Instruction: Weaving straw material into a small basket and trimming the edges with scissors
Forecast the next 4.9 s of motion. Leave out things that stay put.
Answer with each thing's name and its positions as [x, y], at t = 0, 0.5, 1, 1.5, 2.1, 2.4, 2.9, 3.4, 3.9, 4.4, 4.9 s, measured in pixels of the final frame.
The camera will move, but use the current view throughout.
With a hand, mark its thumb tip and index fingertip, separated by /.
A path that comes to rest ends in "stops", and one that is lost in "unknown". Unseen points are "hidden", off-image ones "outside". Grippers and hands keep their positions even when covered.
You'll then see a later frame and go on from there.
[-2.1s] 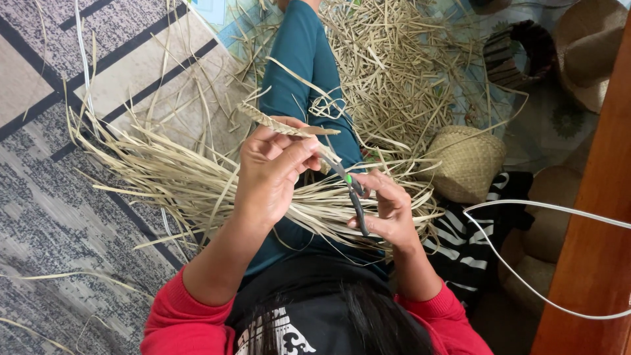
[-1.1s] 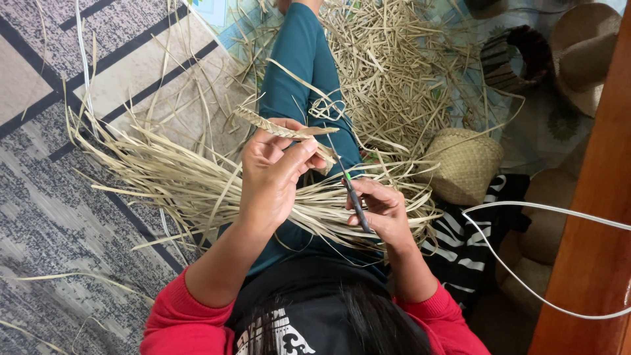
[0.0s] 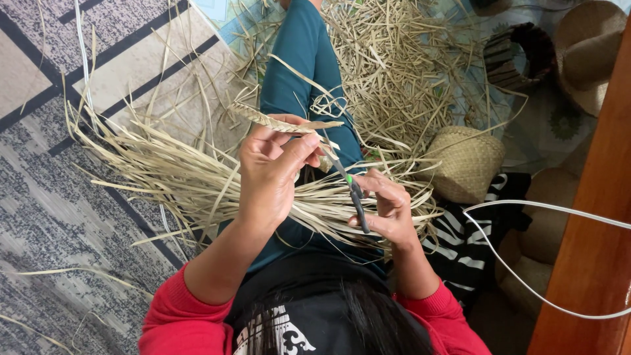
black-handled scissors: [351, 183] [349, 183] [353, 182] [400, 144] [367, 146] [361, 149] [357, 163] stops
braided straw strip: [282, 125] [281, 127] [284, 125] [338, 152] [337, 159] [333, 157] [333, 162] [334, 163] [337, 166] stops
left hand: [315, 139]/[303, 123] [317, 142]/[305, 128] [315, 141]/[307, 124] [337, 202]/[336, 196] [344, 145]/[344, 142] [340, 141]/[338, 133] [341, 149]/[336, 140] [343, 154]/[341, 137] [347, 160]/[348, 139] [341, 161]/[344, 135] [342, 165]/[345, 139]
right hand: [347, 223]/[352, 180] [345, 219]/[350, 183] [352, 214]/[358, 185] [347, 182]/[361, 146] [320, 187]/[337, 157] [322, 186]/[339, 159] [332, 203]/[343, 166] [335, 205]/[344, 168] [334, 201]/[344, 169] [333, 205]/[348, 165] [333, 203]/[345, 171]

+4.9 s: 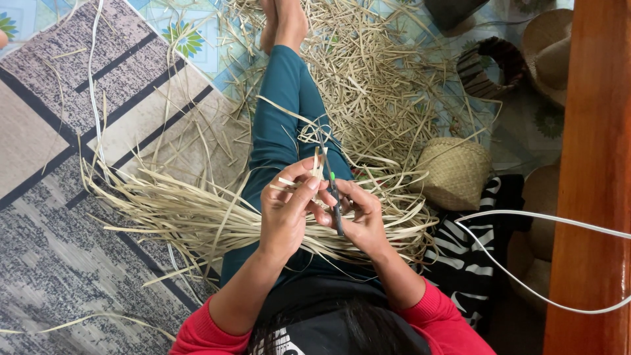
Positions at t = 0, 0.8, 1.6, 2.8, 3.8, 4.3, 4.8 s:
black-handled scissors: [332, 183] [332, 182] [333, 192] [336, 182] [371, 197] [364, 198] [362, 203]
braided straw strip: [314, 187] [312, 190] [312, 194] [306, 186] [291, 189] [287, 200] [286, 201]
left hand: [317, 184]/[318, 161] [317, 182]/[317, 164] [315, 182]/[315, 170] [320, 185]/[312, 166] [316, 197]/[320, 188] [317, 196]/[317, 189] [315, 202]/[311, 204]
right hand: [317, 221]/[326, 190] [318, 221]/[326, 188] [329, 236]/[326, 191] [318, 221]/[320, 194] [393, 240]/[363, 200] [390, 238]/[359, 198] [387, 233]/[358, 195]

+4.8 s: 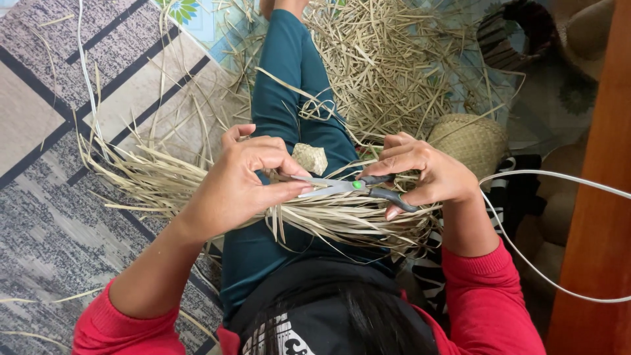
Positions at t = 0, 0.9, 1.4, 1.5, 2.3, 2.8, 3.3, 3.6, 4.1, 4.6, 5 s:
black-handled scissors: [363, 187] [360, 188] [370, 179] [368, 183] [371, 183] [342, 189] [341, 188] [342, 189] [339, 188] stops
braided straw strip: [279, 185] [274, 187] [271, 188] [272, 188] [267, 169] [264, 178] [267, 180] [264, 184] [261, 184] stops
left hand: [310, 187]/[306, 189] [310, 196]/[305, 193] [300, 186]/[294, 183] [300, 182]/[293, 176] [275, 156]/[256, 133] [296, 189]/[282, 161] [298, 195]/[278, 156] [296, 202]/[282, 156] [292, 198]/[281, 157] stops
right hand: [389, 220]/[359, 179] [382, 220]/[358, 182] [394, 219]/[366, 176] [393, 223]/[365, 180] [396, 224]/[364, 185] [364, 229]/[339, 178] [365, 225]/[343, 174] [368, 223]/[346, 171] [363, 224]/[341, 174] [360, 223]/[340, 177] [357, 218]/[339, 176]

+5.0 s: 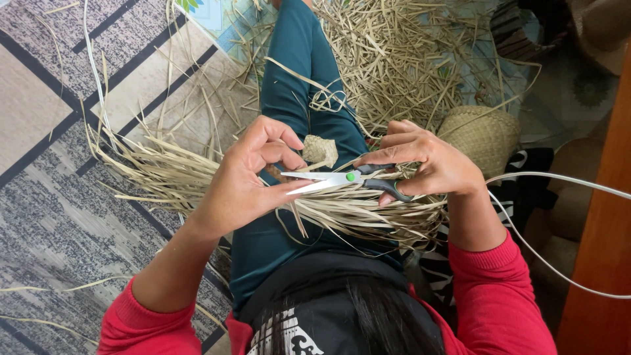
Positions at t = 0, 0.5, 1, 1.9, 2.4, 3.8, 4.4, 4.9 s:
black-handled scissors: [353, 178] [358, 164] [399, 85] [403, 104] stops
braided straw strip: [279, 177] [284, 164] [204, 99] [261, 177] hidden [300, 138] [313, 139] [410, 167]
small woven straw basket: [319, 151] [319, 151] [319, 151] [319, 151] [319, 151] [319, 151] [324, 156] [454, 167]
left hand: [311, 187]/[301, 147] [320, 181]/[305, 134] [215, 98]/[215, 94] [277, 181]/[276, 166] [277, 124]/[276, 118] [310, 160]/[292, 88] [317, 133]/[328, 102] [447, 201]/[437, 135]
right hand: [376, 210]/[359, 167] [372, 194]/[358, 158] [386, 102]/[410, 94] [386, 157]/[370, 155] [376, 136]/[383, 125] unknown

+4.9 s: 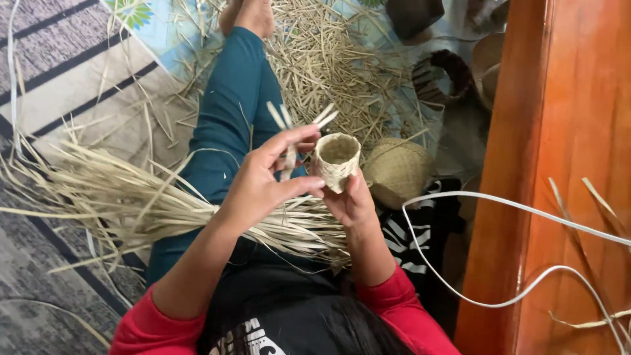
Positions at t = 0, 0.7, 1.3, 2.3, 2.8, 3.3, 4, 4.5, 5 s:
braided straw strip: [291, 153] [354, 145] [349, 177] [337, 159] [334, 184] [339, 186] [348, 197] [359, 193] hidden
small woven straw basket: [337, 161] [383, 155] [380, 154] [377, 158] [363, 163] [347, 147] [341, 172] [346, 165] [360, 176]
small black-handled knife: hidden hidden [403, 113] [380, 120] [367, 121] [367, 153] [358, 142] [365, 136] [374, 153]
left hand: [323, 185]/[315, 126] [386, 182]/[377, 130] [373, 162]/[369, 133] [374, 182]/[362, 146] [362, 171]/[351, 139] [334, 147]/[341, 133] [358, 185]/[345, 151] [351, 175]/[344, 144] [377, 208]/[363, 153]
right hand: [357, 175]/[325, 155] [384, 183]/[401, 135] [396, 182]/[396, 129] [401, 166]/[371, 131] [377, 158]/[358, 133] [353, 169]/[369, 136] [341, 184]/[354, 157] [356, 173]/[362, 146] [379, 176]/[362, 160]

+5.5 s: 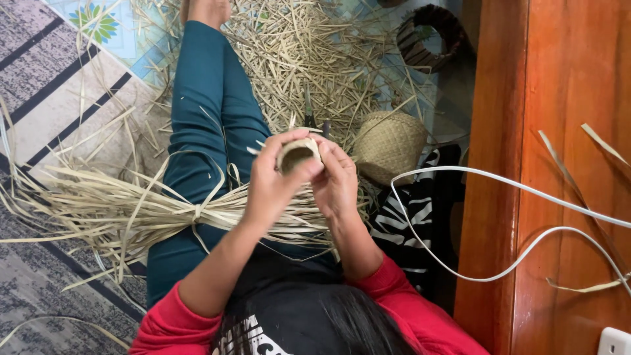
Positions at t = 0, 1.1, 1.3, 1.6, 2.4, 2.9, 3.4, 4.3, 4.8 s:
braided straw strip: hidden hidden [291, 159] [286, 169] [285, 178] [277, 162] [271, 174] [278, 179] [282, 179]
small woven straw basket: [300, 158] [310, 143] [327, 125] [327, 125] [325, 149] [320, 158] [291, 131] [312, 151] [314, 152]
small black-handled knife: [326, 126] hidden hidden hidden hidden [341, 111] [333, 120] [353, 109] [353, 116]
left hand: [325, 169]/[305, 134] [310, 123]/[312, 122] [314, 104]/[318, 111] [323, 136]/[317, 117] [319, 165]/[311, 135] [315, 173]/[305, 143] [286, 138]/[283, 130] [301, 160]/[298, 133] [312, 176]/[299, 134]
right hand: [324, 144]/[313, 140] [300, 163]/[305, 137] [332, 134]/[324, 134] [328, 139]/[323, 138] [315, 170]/[321, 155] [326, 159]/[324, 140] [323, 156]/[317, 133] [315, 175]/[322, 131] [333, 167]/[329, 124]

